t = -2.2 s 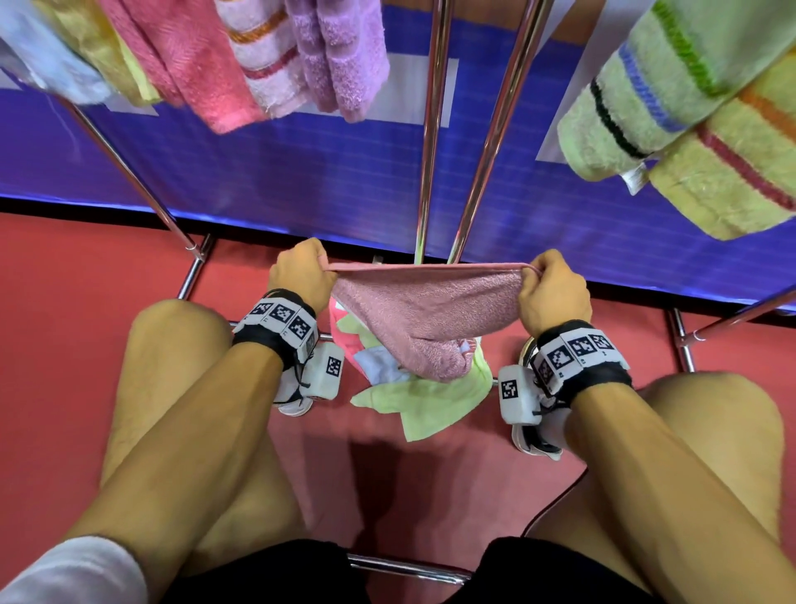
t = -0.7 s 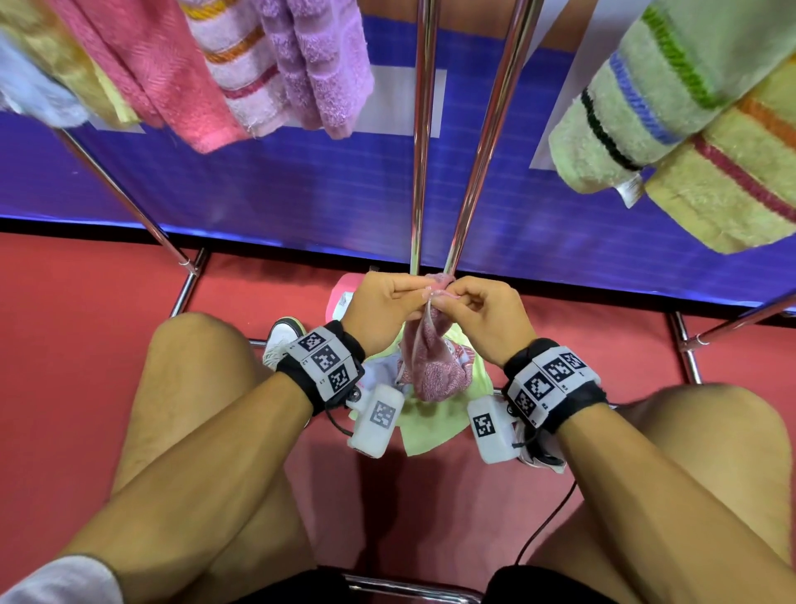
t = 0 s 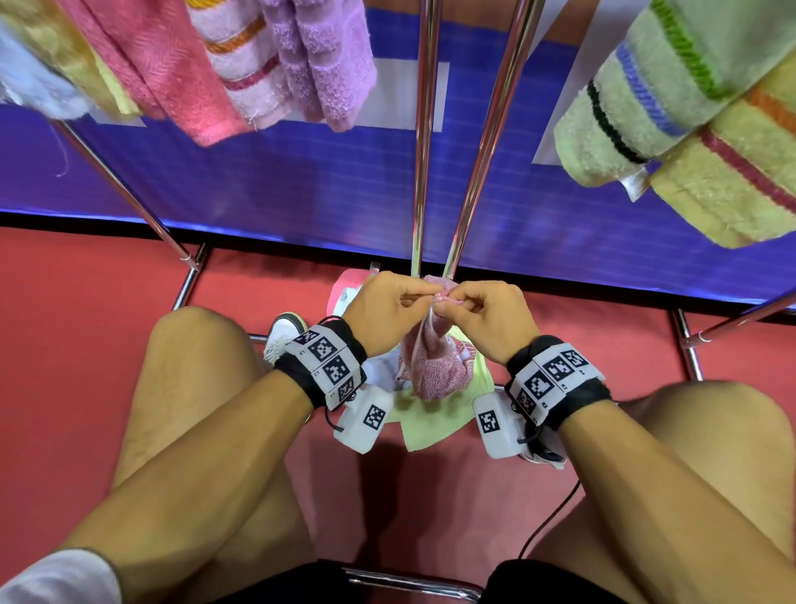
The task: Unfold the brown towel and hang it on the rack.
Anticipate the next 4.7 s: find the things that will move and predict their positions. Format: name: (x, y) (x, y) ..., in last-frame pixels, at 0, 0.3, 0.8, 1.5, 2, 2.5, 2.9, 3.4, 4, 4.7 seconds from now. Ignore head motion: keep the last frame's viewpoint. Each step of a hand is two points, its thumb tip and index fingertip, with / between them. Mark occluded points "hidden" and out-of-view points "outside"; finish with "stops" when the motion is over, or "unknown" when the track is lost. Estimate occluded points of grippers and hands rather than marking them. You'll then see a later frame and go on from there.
pinkish-brown towel: (437, 351) (435, 352) (434, 349) (425, 334) (428, 320) (429, 317) (433, 320) (435, 342) stops
left hand: (429, 298)/(440, 288) (441, 307)/(441, 294) (427, 294)/(430, 290) (365, 275)/(371, 273) (364, 257)/(368, 255) (369, 254)/(370, 252) (397, 264)/(391, 266) (427, 277)/(428, 271) (430, 283)/(436, 273) (430, 300)/(433, 278)
right hand: (436, 302)/(447, 312) (433, 305)/(446, 318) (440, 318)/(462, 323) (460, 301)/(467, 298) (478, 272)/(485, 279) (483, 267)/(491, 278) (477, 276)/(491, 266) (441, 298)/(424, 287) (441, 293)/(440, 291) (449, 299)/(457, 260)

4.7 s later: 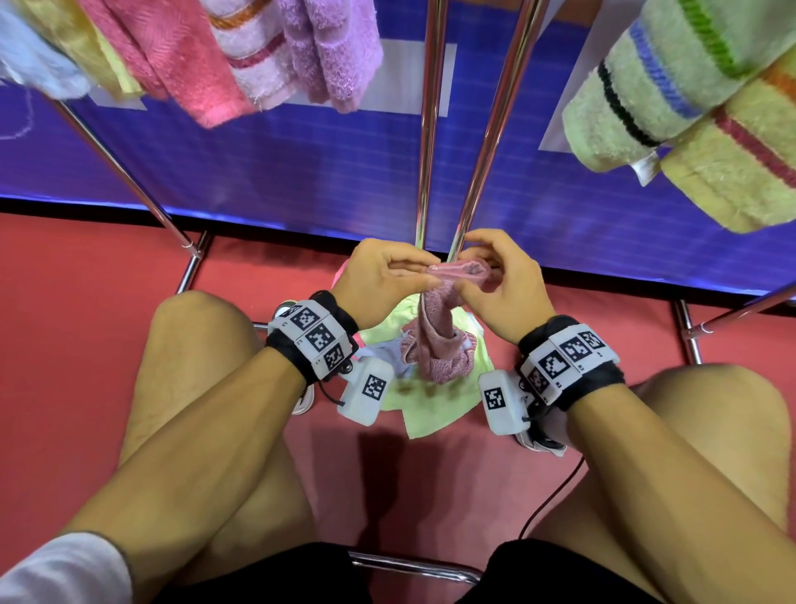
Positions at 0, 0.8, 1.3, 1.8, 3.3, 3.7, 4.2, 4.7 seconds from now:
pinkish-brown towel: (439, 326) (443, 295) (452, 224) (510, 86) hidden hidden hidden hidden
left hand: (435, 285)/(438, 263) (409, 221)/(413, 203) outside unknown
right hand: (454, 285)/(462, 246) (457, 231)/(481, 225) outside unknown

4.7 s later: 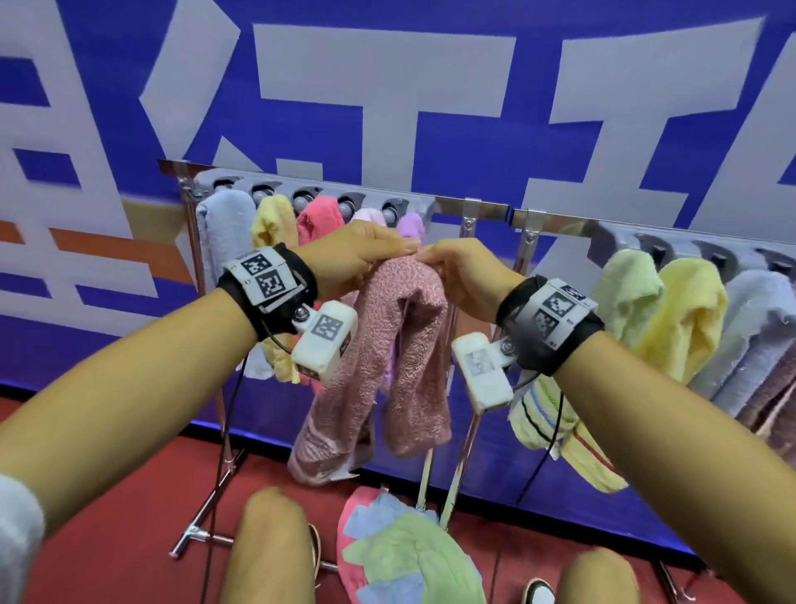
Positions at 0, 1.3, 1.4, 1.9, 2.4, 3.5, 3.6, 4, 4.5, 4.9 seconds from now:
pinkish-brown towel: (388, 318) (160, 260) (148, 256) (155, 221) (196, 238) (186, 253) (184, 252) (198, 241) (196, 276) (190, 267)
left hand: (419, 247)/(413, 268) (151, 176)/(159, 184) (127, 162)/(150, 181) (122, 200)/(135, 179) (163, 211)/(182, 191) (163, 217)/(180, 201) (167, 210)/(180, 194) (150, 196)/(171, 165) (177, 219)/(192, 188) (199, 227)/(186, 184)
right hand: (406, 262)/(403, 264) (158, 200)/(141, 187) (144, 192)/(127, 179) (156, 161)/(140, 146) (209, 185)/(196, 184) (166, 205)/(184, 182) (175, 211)/(186, 184) (206, 182)/(196, 144) (192, 247)/(201, 237) (195, 211)/(200, 201)

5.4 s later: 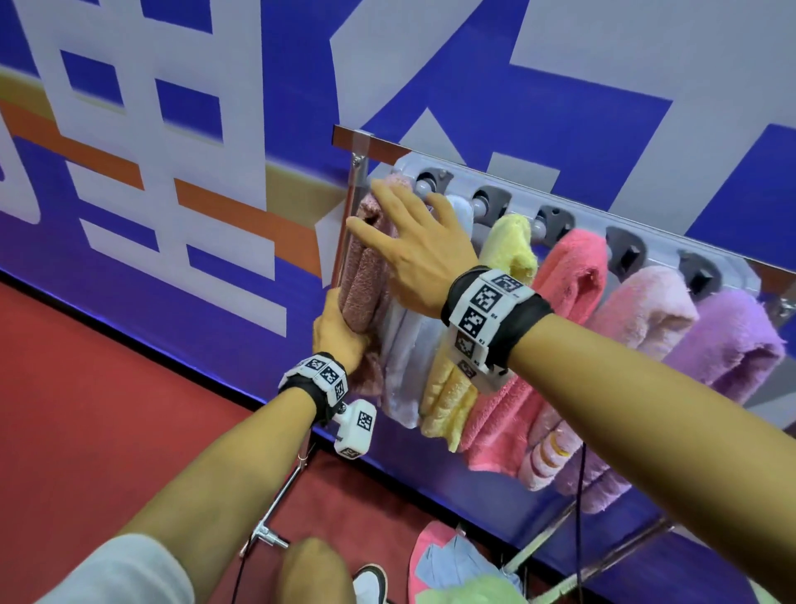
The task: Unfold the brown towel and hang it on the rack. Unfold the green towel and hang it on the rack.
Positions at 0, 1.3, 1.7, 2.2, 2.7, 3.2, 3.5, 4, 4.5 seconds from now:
pinkish-brown towel: (363, 280) (352, 381) stops
plain light green towel: (475, 593) (475, 593) (475, 593) (475, 593) (475, 593) (475, 593) (475, 593) outside outside
left hand: (369, 329)/(351, 295) (550, 346)/(522, 244) (722, 476)/(728, 365) outside/(673, 553) outside/(600, 573) outside/(526, 580) outside/(509, 603) outside/(484, 594) outside
right hand: (401, 271)/(362, 221) (570, 359)/(580, 275) (746, 481)/(761, 392) outside/(711, 540) outside outside outside outside outside

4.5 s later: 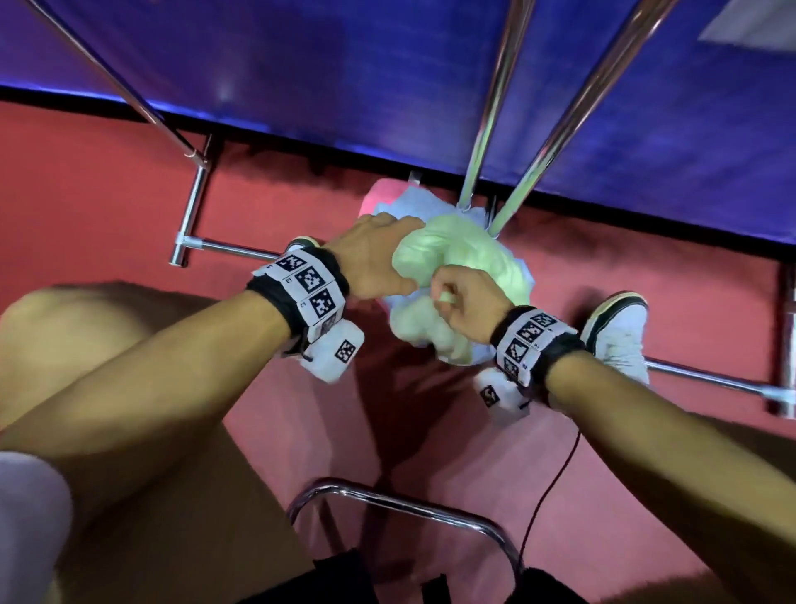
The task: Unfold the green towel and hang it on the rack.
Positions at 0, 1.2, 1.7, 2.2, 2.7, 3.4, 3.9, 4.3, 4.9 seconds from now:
plain light green towel: (454, 268) (457, 325) (440, 339) (449, 323) (446, 309) (460, 352) (464, 347) stops
left hand: (423, 287)/(419, 235) (472, 338)/(443, 311) (445, 304)/(443, 307) (381, 283)/(365, 293) (346, 243)/(346, 254) (470, 337)/(495, 310) (477, 301)/(474, 287) (472, 309)/(492, 297) (480, 321)/(492, 298)
right hand: (443, 301)/(438, 300) (513, 307)/(562, 330) (496, 335)/(487, 313) (592, 294)/(590, 308) (593, 303)/(584, 310) (515, 359)/(486, 341) (469, 324)/(471, 330) (487, 311)/(496, 319) (493, 307)/(504, 320)

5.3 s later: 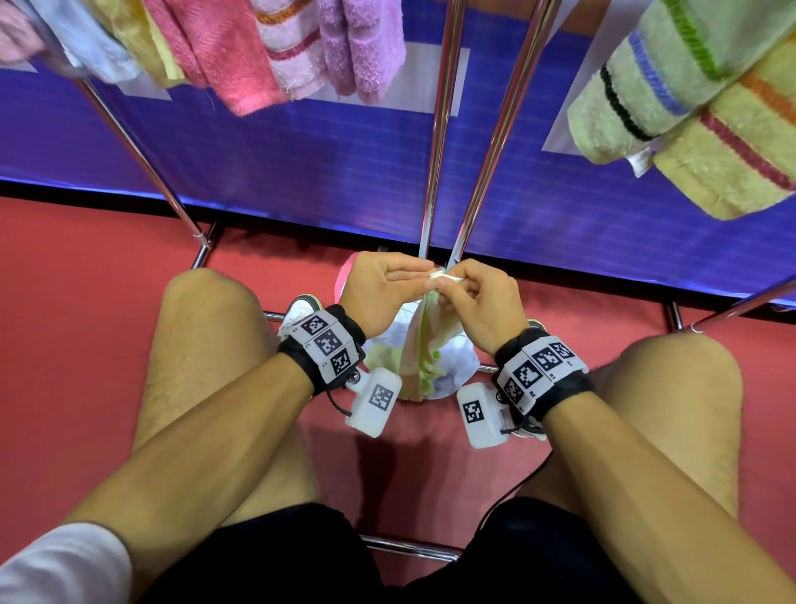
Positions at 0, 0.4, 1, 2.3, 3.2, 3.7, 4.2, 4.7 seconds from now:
plain light green towel: (428, 339) (432, 341) (431, 340) (417, 316) (411, 312) (416, 309) (426, 315) (425, 326)
left hand: (434, 286)/(433, 266) (430, 280)/(431, 266) (435, 289)/(438, 273) (385, 255)/(390, 253) (363, 238)/(370, 242) (364, 237)/(366, 242) (397, 252)/(392, 257) (427, 270)/(425, 267)
right hand: (436, 276)/(442, 287) (434, 279)/(446, 273) (433, 283)/(442, 290) (482, 290)/(477, 296) (453, 296)/(462, 271) (480, 258)/(487, 266) (485, 273)/(480, 271) (454, 294)/(429, 280)

